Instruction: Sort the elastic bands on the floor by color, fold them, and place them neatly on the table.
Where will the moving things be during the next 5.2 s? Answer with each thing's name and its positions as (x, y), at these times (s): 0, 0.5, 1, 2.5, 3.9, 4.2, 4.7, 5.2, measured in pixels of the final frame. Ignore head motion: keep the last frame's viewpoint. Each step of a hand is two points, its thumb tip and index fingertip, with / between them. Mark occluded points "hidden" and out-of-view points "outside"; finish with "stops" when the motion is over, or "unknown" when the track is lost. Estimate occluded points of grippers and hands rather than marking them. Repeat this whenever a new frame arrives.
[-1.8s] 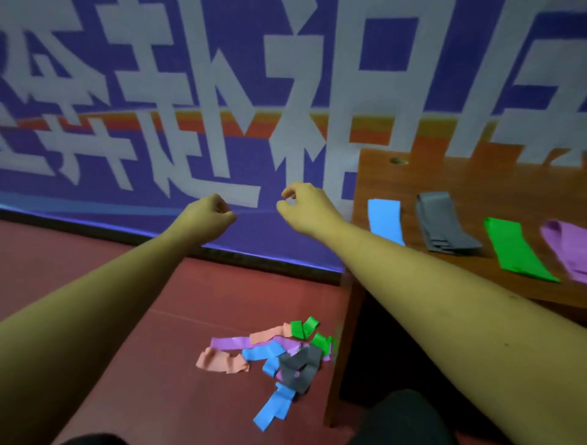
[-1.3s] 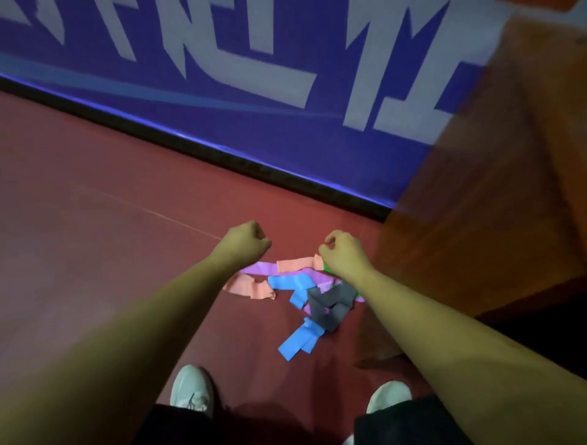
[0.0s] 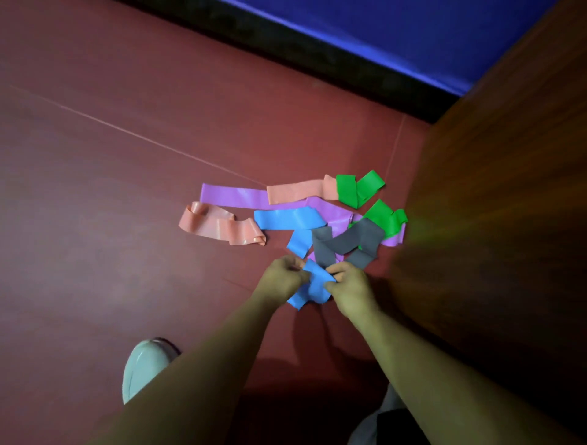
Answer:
blue elastic band: (314, 284) (318, 318) hidden hidden hidden hidden hidden hidden
left hand: (307, 278)/(304, 274) (279, 261)/(273, 271) unknown
right hand: (331, 289)/(325, 276) (381, 280)/(393, 247) unknown

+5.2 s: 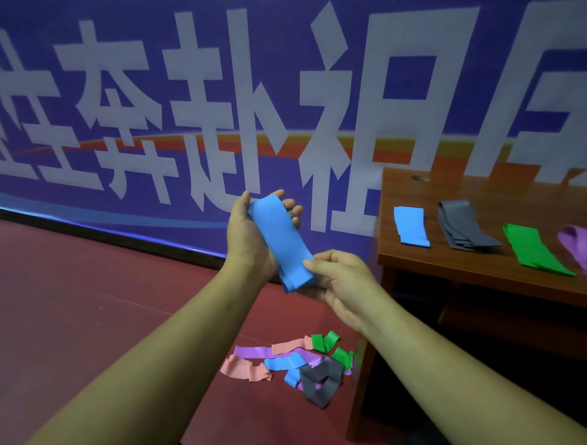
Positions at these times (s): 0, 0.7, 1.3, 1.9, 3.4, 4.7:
blue elastic band: (281, 241) (299, 266) (347, 231) (420, 199) (407, 231) hidden
left hand: (256, 190)/(289, 195) (306, 200)/(332, 227) (362, 233)/(370, 243) (418, 205)/(428, 207) (386, 208)/(382, 217) (229, 347)/(227, 347)
right hand: (302, 264)/(307, 265) (316, 217)/(318, 210) (362, 189)/(364, 189) (435, 163)/(436, 161) (401, 190)/(403, 190) (270, 337)/(272, 337)

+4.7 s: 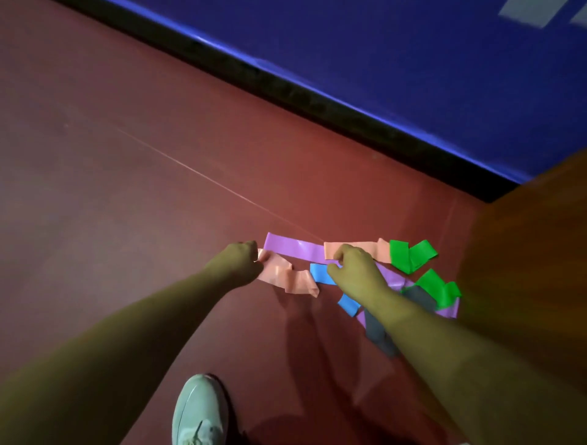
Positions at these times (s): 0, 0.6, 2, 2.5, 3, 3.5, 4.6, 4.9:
left hand: (256, 263)/(252, 258) (259, 266)/(252, 270) unknown
right hand: (334, 265)/(337, 262) (308, 280)/(302, 282) unknown

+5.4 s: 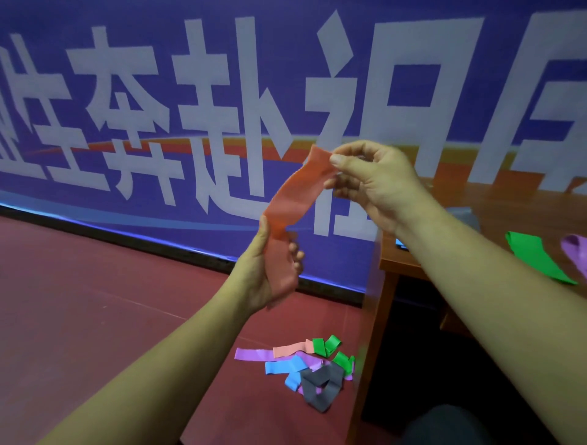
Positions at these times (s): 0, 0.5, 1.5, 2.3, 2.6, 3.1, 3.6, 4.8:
salmon pink elastic band: (284, 220) (282, 248) (284, 250) (377, 242) (516, 199) outside outside outside
left hand: (268, 214)/(298, 236) (255, 202)/(296, 212) (259, 198)/(304, 210) (393, 237)/(404, 249) (489, 215)/(498, 219) outside outside (434, 201)/(434, 194)
right hand: (332, 160)/(334, 157) (296, 273)/(297, 269) (290, 290)/(308, 286) (382, 200)/(381, 201) (520, 160)/(521, 159) outside outside (525, 197)/(528, 196)

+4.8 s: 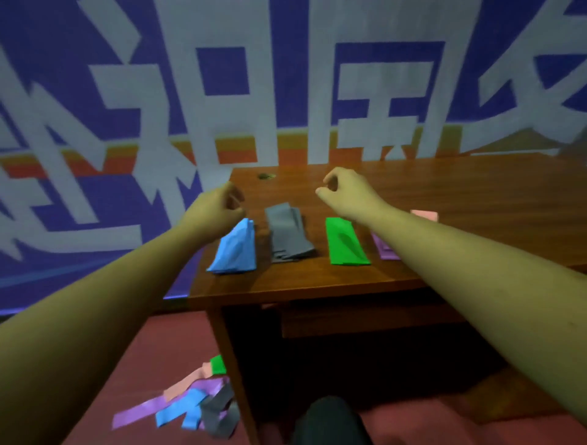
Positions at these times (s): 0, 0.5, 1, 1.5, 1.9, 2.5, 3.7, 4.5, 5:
blue elastic band: (182, 407) (182, 407) (182, 407) (182, 407) (183, 403) (146, 356) (33, 394) (20, 309) outside
left hand: (241, 209)/(242, 200) (61, 294)/(62, 290) (96, 385)/(98, 387) (140, 415)/(137, 419) (161, 418)/(160, 420) (124, 357)/(118, 353) outside (45, 318)/(83, 343) outside/(19, 256)
right hand: (319, 188)/(324, 185) (103, 274)/(118, 269) (164, 349)/(173, 349) (189, 389)/(195, 385) (197, 397)/(198, 393) (168, 363)/(164, 359) outside (24, 155)/(27, 154) (23, 254)/(27, 262)

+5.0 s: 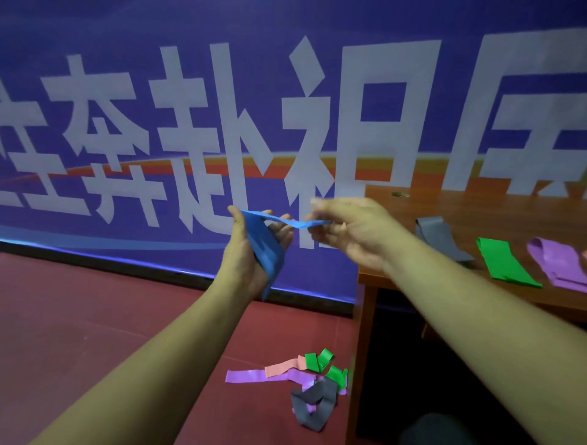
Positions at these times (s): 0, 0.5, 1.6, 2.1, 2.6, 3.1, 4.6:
blue elastic band: (265, 239) (272, 242) (315, 276) (380, 219) (396, 231) (389, 241) hidden
left hand: (235, 206)/(280, 214) (235, 197)/(283, 203) (319, 214)/(354, 250) (370, 241)/(381, 242) (388, 248)/(379, 240) (390, 249)/(383, 250) (238, 346)/(237, 349)
right hand: (311, 207)/(313, 213) (291, 263)/(297, 264) (325, 231)/(324, 229) (393, 184)/(393, 181) (402, 202)/(401, 202) (385, 220)/(385, 219) (296, 335)/(299, 338)

